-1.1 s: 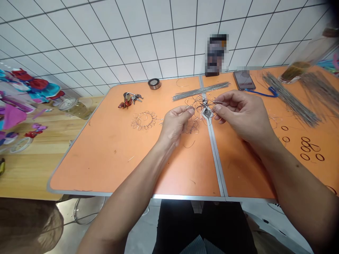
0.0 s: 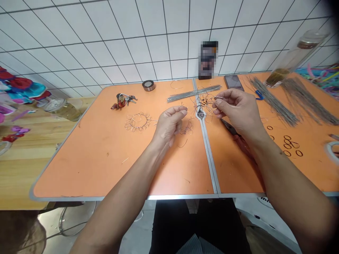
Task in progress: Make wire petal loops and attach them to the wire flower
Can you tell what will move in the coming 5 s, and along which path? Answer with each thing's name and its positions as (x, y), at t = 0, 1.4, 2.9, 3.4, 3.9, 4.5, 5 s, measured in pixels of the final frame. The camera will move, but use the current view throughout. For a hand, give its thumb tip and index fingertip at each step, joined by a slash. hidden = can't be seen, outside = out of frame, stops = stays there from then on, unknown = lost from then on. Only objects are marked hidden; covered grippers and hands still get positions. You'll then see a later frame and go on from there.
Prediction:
wire flower with dark center: (204, 103) (224, 97) stops
small tangle of thin wire loops: (184, 128) (184, 128) (186, 133) (185, 128) (179, 120) (184, 119) (185, 117)
small bunch of short straight wires: hidden hidden (166, 127) (165, 122) (173, 119) hidden hidden
left hand: (190, 111)/(184, 112) (184, 109)/(180, 112) (160, 116)/(163, 123) (162, 85)/(167, 100) (177, 110)/(175, 113) (185, 114)/(180, 112) (183, 115)/(179, 112)
right hand: (210, 101)/(217, 101) (236, 97)/(233, 96) (191, 133)/(189, 134) (189, 127)/(182, 121) (187, 122)/(186, 122) (190, 119)/(189, 117) (190, 119)/(189, 118)

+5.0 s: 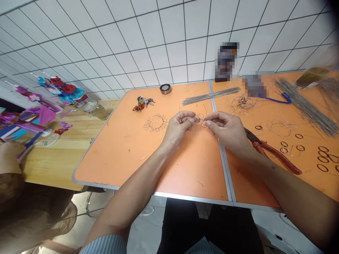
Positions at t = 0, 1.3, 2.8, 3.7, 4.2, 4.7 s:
left hand: (198, 119)/(194, 115) (200, 117)/(195, 120) (202, 121)/(196, 124) (198, 119)/(191, 121) (196, 116)/(190, 118) (193, 114)/(187, 115)
right hand: (205, 123)/(204, 122) (206, 123)/(205, 122) (202, 127)/(204, 129) (204, 128)/(204, 130) (202, 122)/(202, 127) (200, 126)/(202, 124)

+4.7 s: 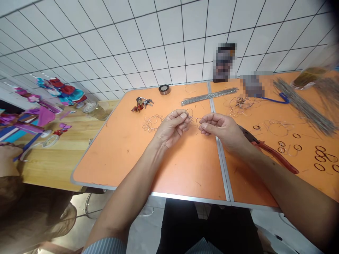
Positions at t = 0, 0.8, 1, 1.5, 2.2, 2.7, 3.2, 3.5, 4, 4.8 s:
right hand: (198, 126)/(200, 124) (197, 125)/(195, 126) (199, 123)/(200, 125) (204, 119)/(207, 121) (205, 121)/(207, 123) (211, 119)/(212, 118) (206, 123)/(208, 121) (208, 121)/(207, 117) (209, 115)/(208, 112) (203, 122)/(203, 119)

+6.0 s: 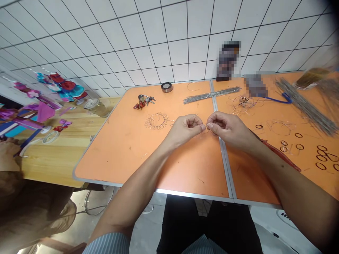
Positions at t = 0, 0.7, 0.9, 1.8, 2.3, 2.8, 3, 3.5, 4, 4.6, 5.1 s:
left hand: (210, 128)/(202, 129) (205, 131)/(201, 133) (205, 130)/(200, 131) (204, 134)/(200, 135) (203, 130)/(200, 132) (202, 121)/(199, 124) (201, 123)/(197, 125) (206, 127)/(200, 130) (204, 125)/(197, 128) (202, 124)/(195, 127) (202, 124)/(194, 128)

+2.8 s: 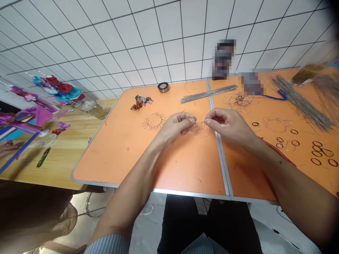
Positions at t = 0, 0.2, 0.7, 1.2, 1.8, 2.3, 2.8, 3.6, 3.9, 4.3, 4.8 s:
left hand: (198, 120)/(195, 123) (197, 122)/(193, 125) (202, 126)/(196, 129) (200, 124)/(193, 128) (198, 123)/(191, 126) (198, 123)/(190, 128) (196, 117)/(189, 122) (200, 116)/(197, 120) (207, 126)/(201, 128) (204, 121)/(197, 124) (207, 119)/(198, 125)
right hand: (205, 122)/(207, 125) (205, 123)/(206, 125) (202, 126)/(203, 129) (203, 124)/(204, 127) (201, 129)/(202, 126) (205, 124)/(206, 125) (205, 118)/(204, 118) (206, 118)/(208, 120) (202, 122)/(204, 123) (200, 122)/(202, 119) (200, 127)/(200, 123)

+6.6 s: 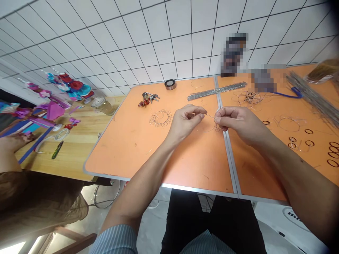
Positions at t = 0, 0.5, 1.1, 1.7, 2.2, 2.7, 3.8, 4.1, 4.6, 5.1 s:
small bunch of short straight wires: hidden hidden hidden (182, 119) (191, 118) hidden (178, 121) (177, 121) (184, 120) (191, 119)
left hand: (207, 115)/(206, 114) (207, 119)/(206, 120) (204, 120)/(203, 120) (209, 123)/(206, 123) (189, 96)/(189, 110) (216, 119)/(208, 122) (213, 121)/(214, 122) (208, 123)/(212, 125) (205, 117)/(204, 120) (193, 114)/(191, 115)
right hand: (212, 121)/(217, 124) (213, 119)/(218, 122) (209, 122)/(212, 126) (219, 110)/(219, 117) (215, 115)/(213, 114) (210, 122)/(209, 115) (212, 123)/(212, 116) (211, 124)/(211, 117) (215, 117)/(217, 114) (215, 124)/(215, 120)

